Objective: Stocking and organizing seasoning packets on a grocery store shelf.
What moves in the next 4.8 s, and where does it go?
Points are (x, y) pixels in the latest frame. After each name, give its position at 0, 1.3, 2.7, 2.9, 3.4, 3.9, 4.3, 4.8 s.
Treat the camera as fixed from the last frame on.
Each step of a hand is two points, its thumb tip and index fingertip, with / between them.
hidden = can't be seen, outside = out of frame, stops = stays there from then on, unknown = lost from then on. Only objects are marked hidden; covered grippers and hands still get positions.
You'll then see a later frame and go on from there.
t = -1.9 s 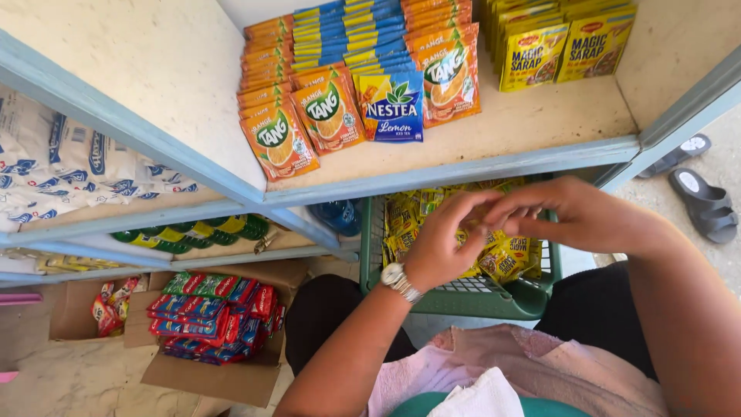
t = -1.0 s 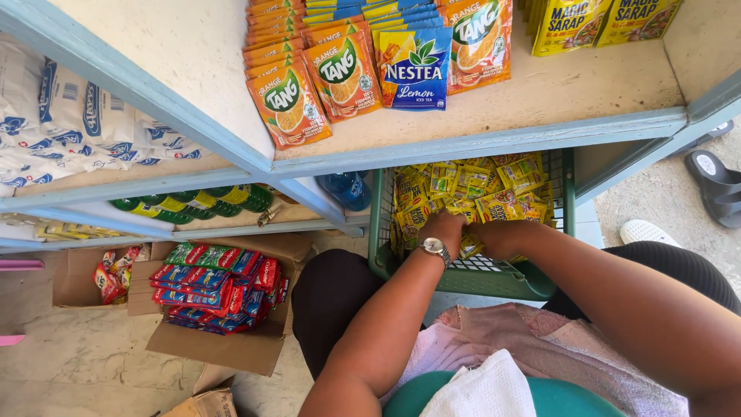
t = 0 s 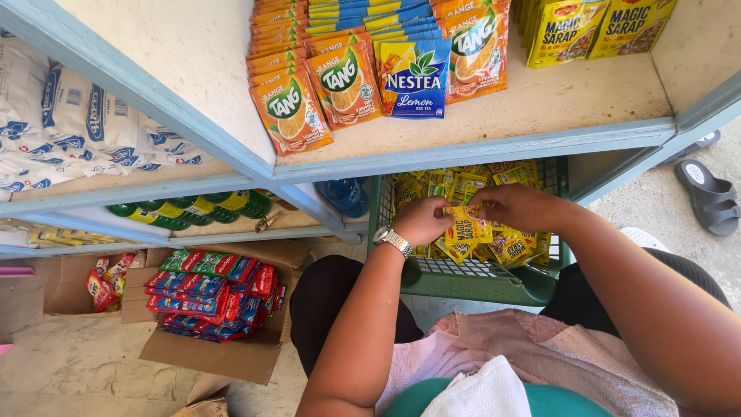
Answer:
yellow Magic Sarap seasoning packet: (467, 226) (479, 202) (580, 84) (588, 67) (589, 44) (583, 35) stops
left hand: (453, 220)/(451, 212) (456, 209)/(453, 201) (548, 100)/(540, 98) (554, 81)/(543, 83) (558, 52)/(542, 63) (555, 42)/(536, 60) (560, 49)/(539, 64) (568, 87)/(545, 91)
right hand: (479, 219)/(470, 212) (499, 216)/(495, 217) (597, 120)/(618, 74) (604, 105)/(624, 58) (601, 87)/(624, 42) (579, 98)/(599, 55) (580, 95)/(604, 51) (581, 97)/(586, 82)

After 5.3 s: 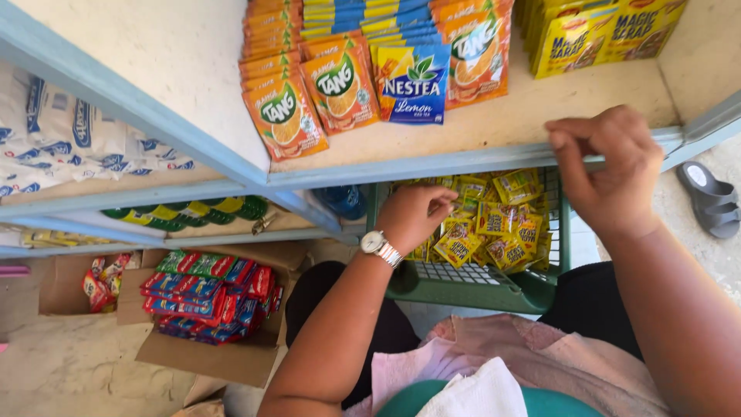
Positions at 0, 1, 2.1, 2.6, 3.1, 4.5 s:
yellow Magic Sarap seasoning packet: hidden hidden (468, 199) (488, 195) (505, 189) (655, 55)
left hand: (452, 208)/(454, 199) (442, 239)/(441, 238) (452, 212)/(451, 198) (463, 199)/(466, 193) (475, 207)/(478, 201) (628, 60)/(623, 53)
right hand: (566, 127)/(563, 129) (483, 253)/(470, 223) (496, 208)/(491, 203) (516, 208)/(517, 206) (536, 197)/(538, 181) (619, 117)/(669, 60)

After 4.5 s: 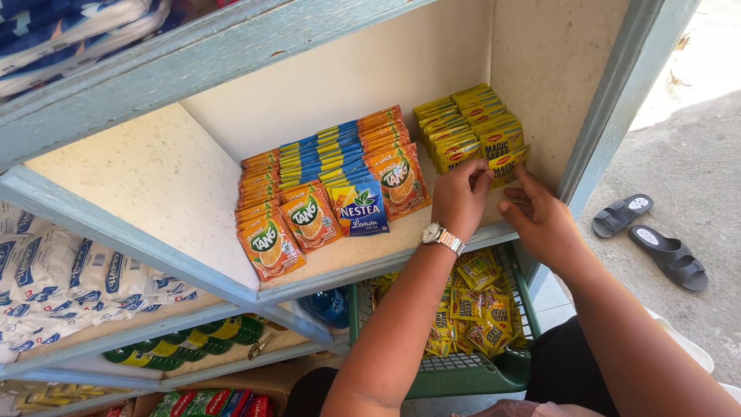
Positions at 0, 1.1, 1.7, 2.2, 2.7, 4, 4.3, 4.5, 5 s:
yellow Magic Sarap seasoning packet: (507, 167) (503, 155) (505, 152) (508, 148) (507, 151) (506, 145) (494, 164) stops
left hand: (491, 172)/(488, 168) (488, 160)/(480, 161) (490, 157)/(483, 159) (492, 155)/(487, 157) (488, 151)/(484, 152) (492, 149)/(487, 149) (478, 184)/(465, 187) (455, 260)/(447, 260) (434, 299)/(436, 289)
right hand: (502, 206)/(520, 167) (500, 189)/(503, 163) (501, 200)/(513, 160) (503, 206)/(504, 169) (502, 207)/(499, 177) (507, 190)/(507, 159) (490, 227)/(480, 209) (469, 293)/(453, 288) (463, 324)/(451, 311)

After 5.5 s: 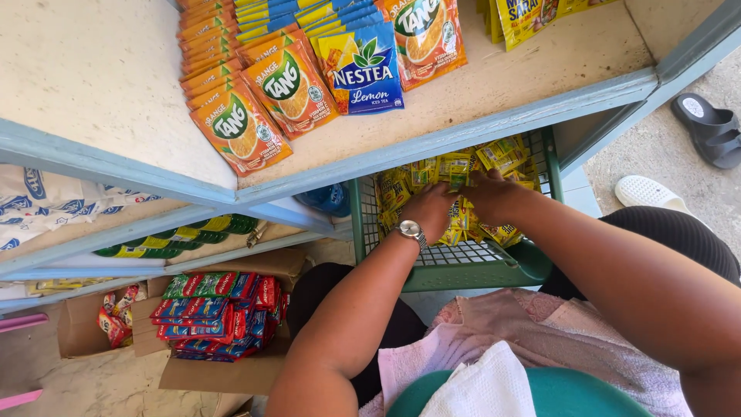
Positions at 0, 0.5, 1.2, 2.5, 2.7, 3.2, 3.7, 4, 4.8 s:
yellow Magic Sarap seasoning packet: hidden hidden hidden (457, 184) (459, 181) (477, 191) (498, 158) (536, 119) (559, 27)
left hand: (442, 215)/(459, 195) (443, 214)/(453, 198) (435, 217)/(445, 206) (443, 192)/(440, 186) (444, 191)/(443, 181) (459, 210)/(463, 197) (498, 200)/(491, 185) (511, 157)/(516, 137) (544, 36)/(536, 35)
right hand: (479, 214)/(457, 193) (483, 227)/(457, 216) (478, 229)/(453, 210) (466, 181)/(467, 181) (474, 184)/(468, 177) (505, 203)/(506, 206) (528, 155)/(520, 136) (579, 115)/(570, 92) (580, 72)/(582, 35)

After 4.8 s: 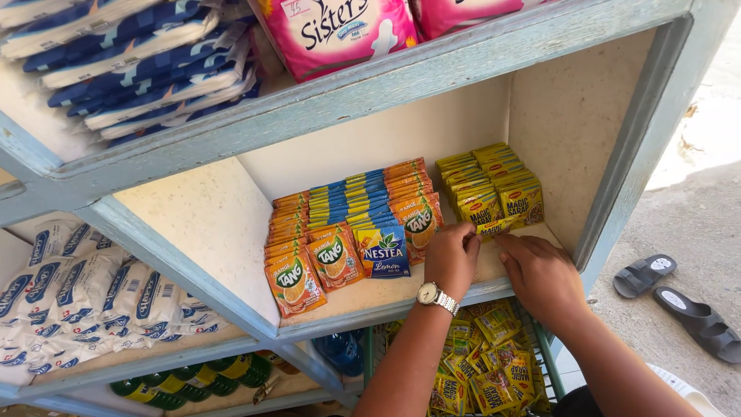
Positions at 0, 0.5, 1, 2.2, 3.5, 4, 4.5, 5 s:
yellow Magic Sarap seasoning packet: (493, 231) (490, 219) stops
yellow Magic Sarap seasoning packet: hidden hidden hidden hidden hidden hidden (469, 354) (456, 328)
left hand: (480, 235)/(476, 234) (475, 229)/(461, 207) (477, 226)/(461, 210) (478, 246)/(468, 238) (447, 373)/(448, 364) (467, 389)/(475, 365) (467, 367)/(469, 358) (446, 329)/(444, 316)
right hand: (504, 255)/(501, 236) (493, 259)/(492, 227) (495, 263)/(494, 235) (495, 268)/(492, 247) (476, 391)/(466, 377) (497, 374)/(484, 370) (494, 368)/(479, 360) (475, 327)/(459, 315)

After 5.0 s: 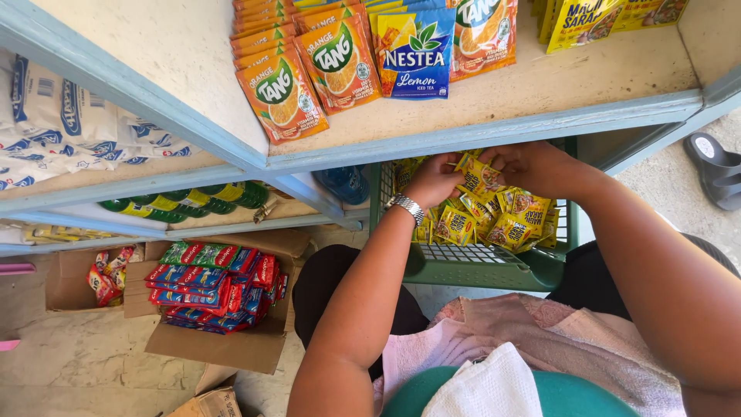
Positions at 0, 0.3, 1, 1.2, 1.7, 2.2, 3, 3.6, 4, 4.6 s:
yellow Magic Sarap seasoning packet: (479, 177) (485, 175) (488, 186) (495, 189) (513, 139) (567, 79) (644, 21) outside outside outside
left hand: (465, 177)/(465, 162) (465, 179)/(466, 166) (472, 213)/(475, 189) (467, 204)/(477, 185) (489, 164)/(483, 162) (542, 104)/(529, 99) (614, 46)/(602, 44) (634, 31)/outside (634, 31)/(652, 11) (627, 49)/(646, 17)
right hand: (504, 179)/(488, 164) (509, 176)/(497, 157) (515, 184)/(506, 178) (525, 202)/(515, 196) (552, 155)/(555, 135) (605, 112)/(626, 73) (614, 92)/(656, 33) (615, 96)/(652, 32) (618, 98)/(649, 33) (617, 102)/(643, 42)

